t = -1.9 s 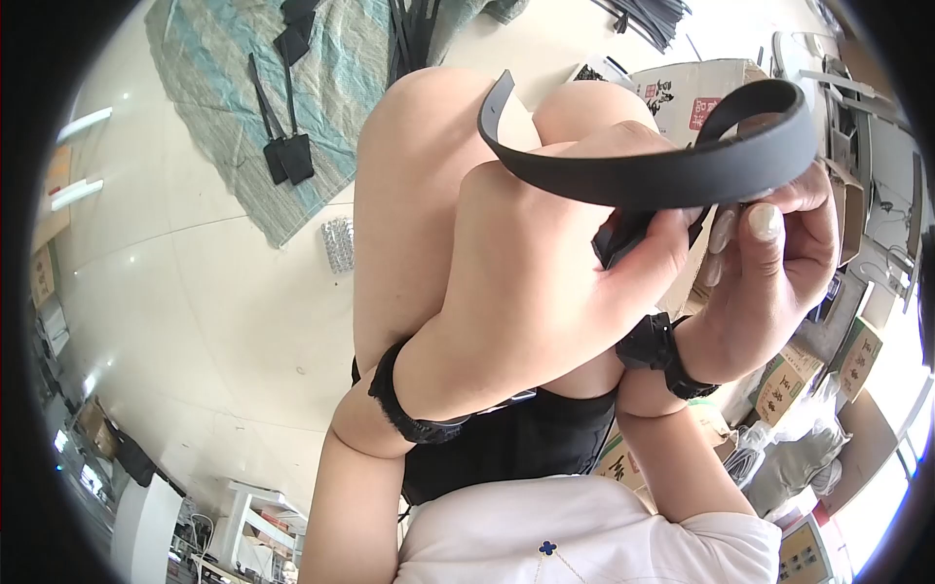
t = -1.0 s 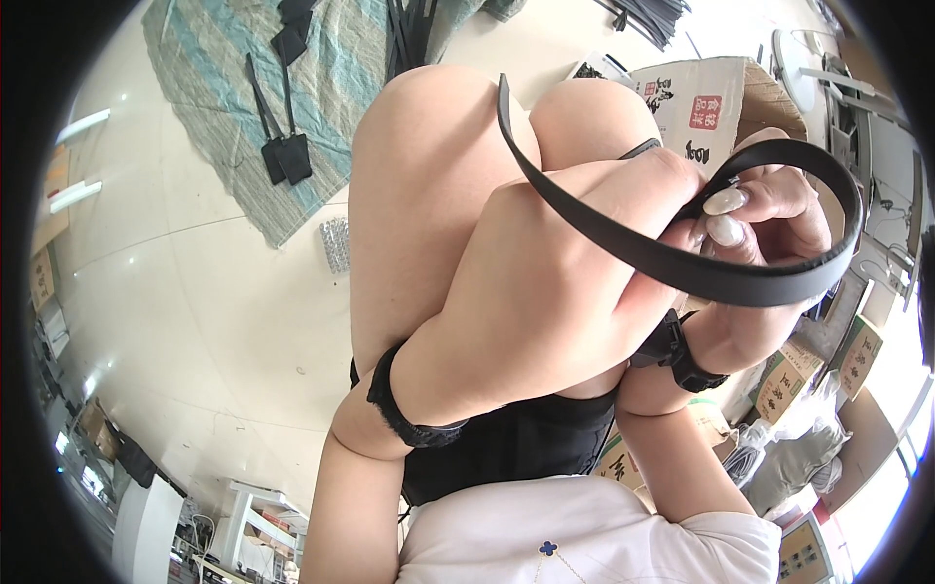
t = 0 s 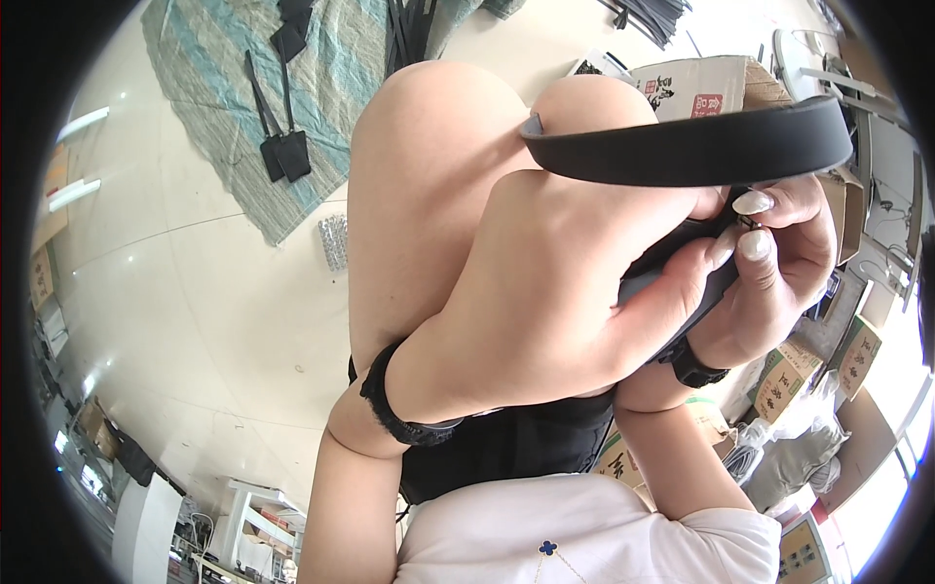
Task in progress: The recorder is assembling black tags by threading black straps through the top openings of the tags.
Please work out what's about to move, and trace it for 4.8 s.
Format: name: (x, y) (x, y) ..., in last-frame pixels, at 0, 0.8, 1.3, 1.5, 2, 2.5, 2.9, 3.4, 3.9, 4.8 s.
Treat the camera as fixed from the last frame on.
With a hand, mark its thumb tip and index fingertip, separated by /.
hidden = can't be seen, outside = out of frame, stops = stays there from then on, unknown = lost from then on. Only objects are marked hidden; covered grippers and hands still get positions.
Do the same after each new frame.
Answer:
black tag: (665, 260) (669, 259) (669, 268) (665, 263) (672, 282) (667, 281) (670, 284) (290, 160) (244, 154) (274, 153)
black strap: (767, 146) (776, 164) (783, 181) (778, 176) (790, 233) (796, 229) (804, 219) (798, 370) (231, 97) (258, 88)
small metal screw stud: (747, 222) (746, 238) (745, 239) (744, 239) hidden hidden hidden (771, 260) hidden hidden
left hand: (696, 252)/(708, 212) (698, 257)/(718, 220) (697, 263)/(723, 226) (691, 240)/(703, 218) (710, 270)/(731, 237) (707, 274)/(735, 236) (698, 263)/(741, 224) (675, 310)/(724, 205) (230, 160)/(206, 144) (379, 96)/(367, 83)
right hand: (742, 230)/(750, 204) (754, 245)/(753, 213) (767, 284)/(764, 226) (743, 246)/(752, 223) (782, 299)/(775, 231) (745, 274)/(744, 234) (742, 241)/(766, 236) (791, 311)/(802, 224) (694, 169)/(689, 161) (698, 240)/(676, 228)

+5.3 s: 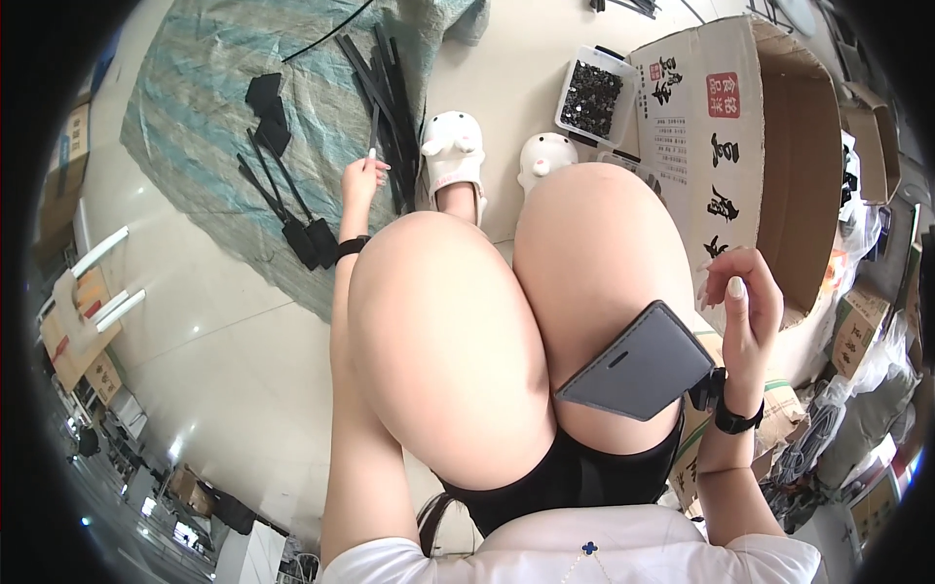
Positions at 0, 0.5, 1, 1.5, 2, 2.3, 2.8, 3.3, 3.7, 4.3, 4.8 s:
black tag: (638, 362) (638, 362) (638, 362) (638, 362) (655, 314) (637, 469) (642, 493) (650, 443) (633, 439) (605, 437) (621, 459)
black strap: (374, 124) (233, 323) outside (782, 528) (810, 553) outside outside (767, 537) (713, 523) (723, 498) (686, 479)
left hand: (372, 156)/(381, 166) (247, 370)/(277, 325) outside/(571, 568) (639, 427)/(607, 398) (623, 412)/(634, 385) (609, 550)/(645, 556) (617, 575)/outside (643, 553)/(663, 583) (634, 548)/(649, 579) (630, 513)/(630, 515) (623, 521)/(614, 504)
right hand: (729, 274)/(714, 273) (756, 361)/(744, 352) (612, 563)/(596, 526) (691, 573)/(706, 543) (768, 576)/(793, 522) (647, 577)/outside (629, 583)/outside (644, 578)/(656, 539) (646, 558)/(656, 536) (643, 558)/(664, 533) (652, 544)/(642, 526)

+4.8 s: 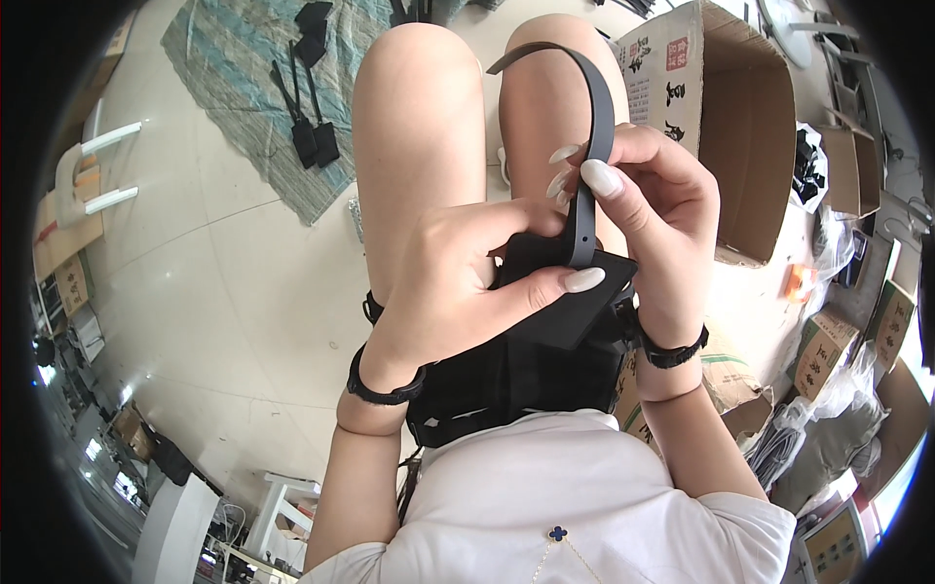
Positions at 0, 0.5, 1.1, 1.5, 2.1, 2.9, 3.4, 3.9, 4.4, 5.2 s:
black tag: (567, 299) (555, 275) (555, 249) outside (658, 27) outside outside (593, 13) (613, 72) (638, 60)
black strap: (599, 95) (627, 77) (583, 88) outside outside outside outside outside outside outside
left hand: (567, 273)/(553, 235) (573, 234)/(558, 216) (573, 193)/(562, 186) outside outside outside outside outside (651, 32)/(640, 16) (661, 18)/outside
right hand: (591, 176)/(575, 156) (601, 151)/(599, 130) (656, 89)/(644, 65) (582, 82)/(582, 71) (596, 87)/(596, 89) (632, 46)/(631, 48) (658, 43)/(656, 61) (826, 27)/(802, 10) outside/(701, 6) (708, 9)/outside

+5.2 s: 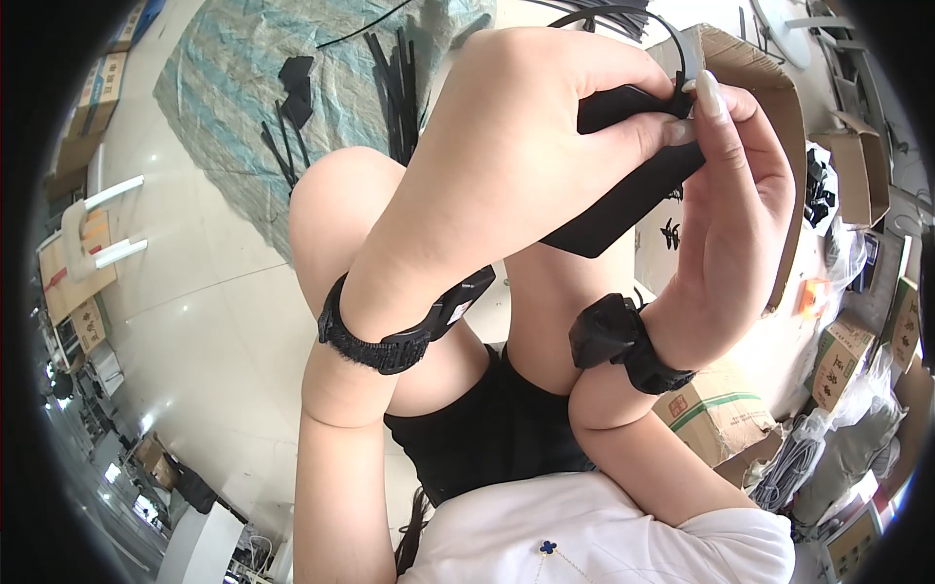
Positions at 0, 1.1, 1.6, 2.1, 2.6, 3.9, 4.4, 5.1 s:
black tag: (621, 187) (643, 153) (658, 169) (645, 240) (510, 136) (613, 194) (632, 234) (606, 242)
black strap: (657, 18) (680, 20) (758, 30) (762, 62) outside (661, 40) (673, 55) (661, 62)
small dark metal clasp: (687, 91) (686, 82) (711, 83) (729, 135) (540, 11) (666, 87) (707, 117) (678, 107)
left hand: (652, 122)/(655, 86) (683, 122)/(661, 93) (716, 122)/(682, 119) (735, 188)/(694, 150) (559, 56)/(550, 28) (643, 113)/(650, 115) (688, 143)/(668, 139) (653, 141)/(632, 152)
right hand: (717, 104)/(691, 85) (733, 109)/(696, 66) (749, 96)/(737, 70) (748, 96)/(680, 25) (640, 191)/(633, 182) (734, 178)/(729, 169) (737, 126)/(719, 107) (736, 118)/(716, 89)

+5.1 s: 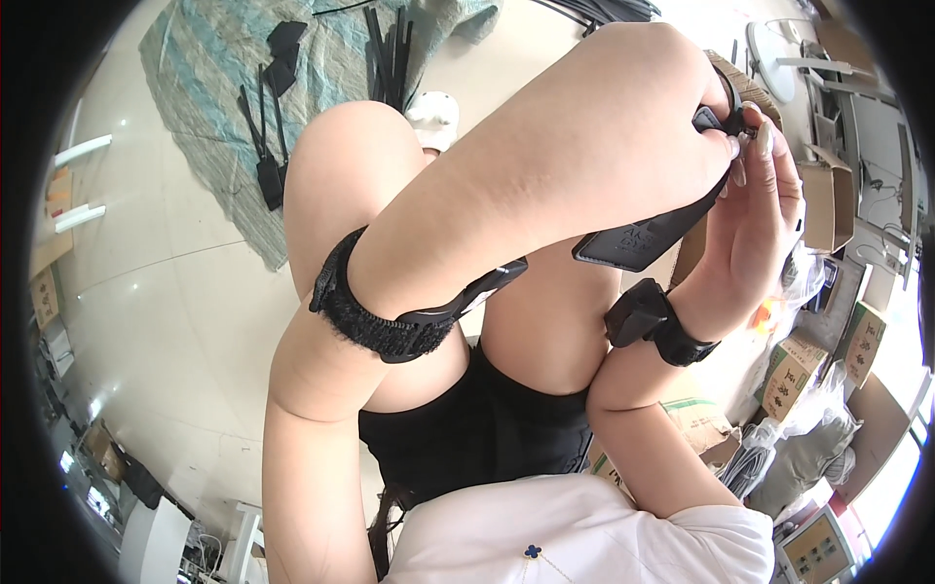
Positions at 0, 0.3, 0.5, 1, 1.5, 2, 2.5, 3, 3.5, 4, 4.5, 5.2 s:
black tag: (650, 231) (649, 230) (646, 231) (657, 227) (661, 228) (670, 195) (469, 66) (512, 74) (508, 81) (589, 120) (628, 141) (636, 140)
black strap: (728, 83) (730, 81) (729, 80) (734, 90) (738, 94) (737, 83) outside outside outside hidden hidden (672, 37)
small dark metal clasp: (733, 123) (735, 120) (733, 117) (735, 122) (739, 124) (740, 105) outside outside outside hidden hidden (685, 106)
small metal screw stud: (748, 134) (748, 132) (763, 138) (771, 148) (774, 153) (784, 170) hidden hidden hidden hidden hidden hidden
small metal screw stud: hidden hidden hidden hidden hidden hidden hidden hidden hidden (600, 196) (686, 214) (696, 119)
left hand: (711, 146)/(681, 152) (702, 157)/(680, 153) (698, 156)/(678, 147) (698, 157)/(682, 142) (703, 153)/(691, 130) (714, 107)/(699, 84) outside outside outside (622, 38)/(613, 30) (684, 81)/(678, 82) (643, 124)/(650, 91)
right hand: (761, 141)/(749, 115) (759, 140)/(747, 113) (770, 145)/(747, 108) (778, 148)/(759, 118) (792, 167)/(769, 134) (781, 170)/(770, 158) (563, 204)/(564, 190) (523, 207)/(533, 191) (544, 201)/(547, 206) (609, 194)/(591, 186) (698, 216)/(682, 198) (695, 136)/(710, 127)

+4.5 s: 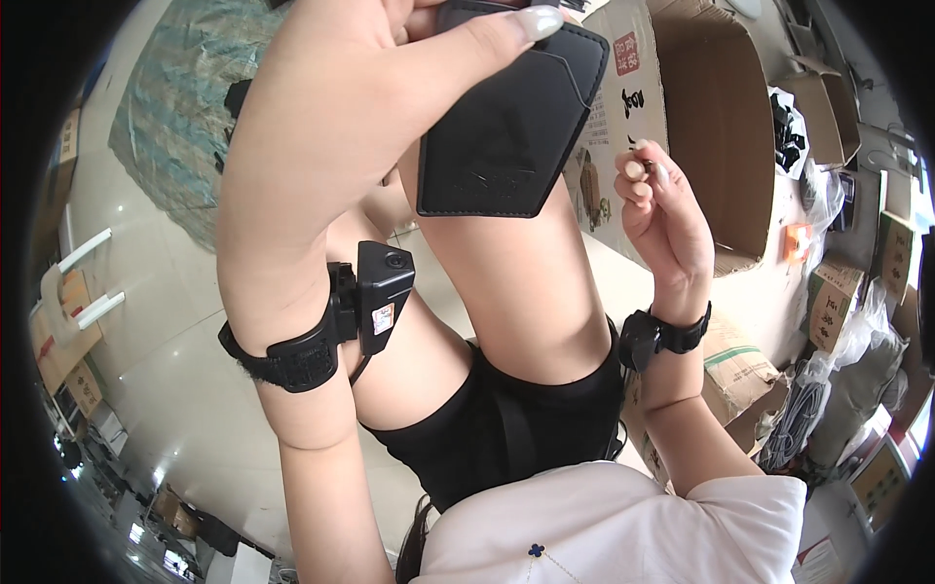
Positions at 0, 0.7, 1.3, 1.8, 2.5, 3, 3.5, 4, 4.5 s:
black tag: (511, 117) (516, 113) (554, 136) (612, 143) (639, 118) (666, 88) (675, 97) (680, 114) (685, 103)
black strap: hidden outside outside outside (643, 49) hidden hidden hidden hidden
small dark metal clasp: hidden (557, 50) (587, 65) (664, 87) (654, 76) (673, 60) (685, 67) (689, 86) (695, 76)
small metal screw stud: (647, 166) (583, 59) (609, 83) (677, 106) (678, 79) (698, 72) (713, 84) (700, 92) (729, 91)
left hand: (541, 22)/(553, 24) (512, 93)/(518, 50) (512, 131)/(536, 76) (565, 153)/(617, 103) (598, 159)/(631, 102) (598, 157)/(625, 105) (586, 158)/(612, 108) (600, 152)/(627, 107) (597, 152)/(624, 106)
right hand: (662, 165)/(638, 150) (587, 79)/(602, 61) (599, 102)/(629, 84) (664, 146)/(649, 82) (674, 86)/(665, 58) (710, 71)/(678, 35) (735, 85)/(681, 59) (724, 104)/(700, 76) (752, 91)/(702, 71)

